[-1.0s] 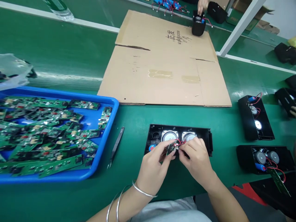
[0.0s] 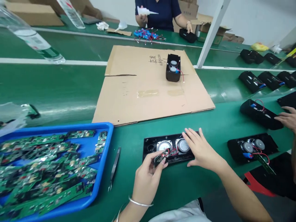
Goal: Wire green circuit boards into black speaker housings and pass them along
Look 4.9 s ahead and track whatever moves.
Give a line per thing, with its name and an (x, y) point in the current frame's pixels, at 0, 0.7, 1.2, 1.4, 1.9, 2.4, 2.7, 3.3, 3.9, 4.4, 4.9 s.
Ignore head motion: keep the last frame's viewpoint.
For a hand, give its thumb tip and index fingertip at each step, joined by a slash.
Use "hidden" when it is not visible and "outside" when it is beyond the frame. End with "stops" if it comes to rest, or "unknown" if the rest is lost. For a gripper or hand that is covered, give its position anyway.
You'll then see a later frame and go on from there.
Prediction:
black speaker housing: (171, 149) (194, 144) (238, 111) (238, 113) (242, 116) (236, 113) stops
green circuit board: (160, 158) (188, 167) hidden hidden hidden hidden hidden hidden hidden hidden hidden
black speaker housing: (173, 67) (173, 67) (176, 68) (175, 75) (170, 99) (170, 169) (168, 171) (163, 170) stops
green circuit board: (32, 112) (32, 112) (32, 112) (32, 112) (32, 112) (32, 112) (32, 112) (57, 98) (98, 204) (100, 197) (100, 193)
left hand: (164, 160)/(164, 153) (173, 173)/(169, 144) (179, 70)/(178, 73) unknown
right hand: (188, 163)/(182, 133) (207, 156)/(217, 133) (238, 119)/(250, 114) (237, 122)/(247, 119) (243, 122)/(254, 115) (149, 198)/(139, 199) (113, 202)/(104, 211) (139, 167)/(140, 161) (122, 194)/(120, 202) (110, 194)/(111, 204) (111, 189)/(107, 200)

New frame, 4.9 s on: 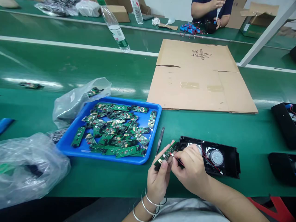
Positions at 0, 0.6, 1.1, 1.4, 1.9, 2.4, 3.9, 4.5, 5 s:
green circuit board: (166, 155) (171, 154) (173, 160) (175, 174) (201, 166) (200, 155) (199, 158) (200, 153) (203, 155)
left hand: (165, 159)/(168, 146) (159, 159)/(169, 148) (167, 161)/(169, 153) (174, 183)/(176, 168) (198, 172)/(198, 163) (196, 161)/(197, 151) (197, 164)/(198, 155) (198, 160)/(195, 151) (200, 160)/(200, 154)
right hand: (176, 155)/(173, 162) (175, 157)/(172, 163) (176, 165)/(174, 167) (215, 171)/(216, 168) (223, 162)/(220, 163) (205, 156)/(203, 160) (203, 141)/(203, 142) (214, 159)/(213, 158) (208, 158)/(203, 161)

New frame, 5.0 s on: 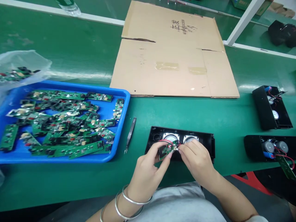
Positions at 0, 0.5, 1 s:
green circuit board: (167, 150) (167, 155) (166, 156)
left hand: (170, 153)/(171, 146) (169, 154)/(175, 149) (168, 155)/(175, 152)
right hand: (181, 149)/(176, 153) (179, 149)/(178, 155) (177, 149)/(176, 145)

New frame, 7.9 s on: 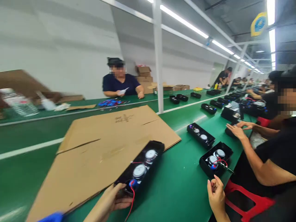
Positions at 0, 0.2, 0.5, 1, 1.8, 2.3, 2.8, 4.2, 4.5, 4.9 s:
black speaker housing: (140, 168) (145, 202) (144, 215) (140, 213) stops
left hand: (128, 186)/(126, 187) outside/(125, 213) outside/(112, 216) outside outside unknown
right hand: (209, 182)/(213, 176) (193, 195)/(195, 187) outside outside unknown

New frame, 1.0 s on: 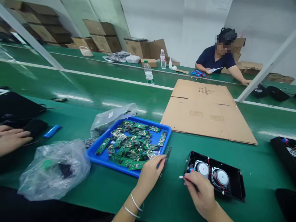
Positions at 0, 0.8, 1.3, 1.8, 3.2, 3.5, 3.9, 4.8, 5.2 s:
green circuit board: hidden hidden hidden (169, 127) (185, 179) (184, 182) (185, 184) (197, 190) (205, 175)
left hand: (164, 159)/(169, 157) (164, 131)/(164, 123) unknown

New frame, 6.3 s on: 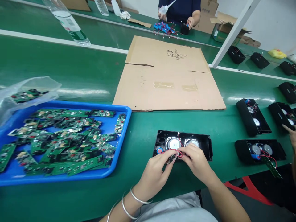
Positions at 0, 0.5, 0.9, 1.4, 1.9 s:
green circuit board: (172, 158) (172, 159) (172, 151) (176, 151) (174, 154)
left hand: (173, 160)/(179, 154) (175, 161)/(176, 154) (175, 155)/(174, 147) (178, 156)/(178, 147) (175, 157)/(178, 149)
right hand: (179, 154)/(176, 152) (180, 141)/(179, 136) (188, 152)/(185, 154) (184, 154)/(181, 159) (182, 154)/(180, 158)

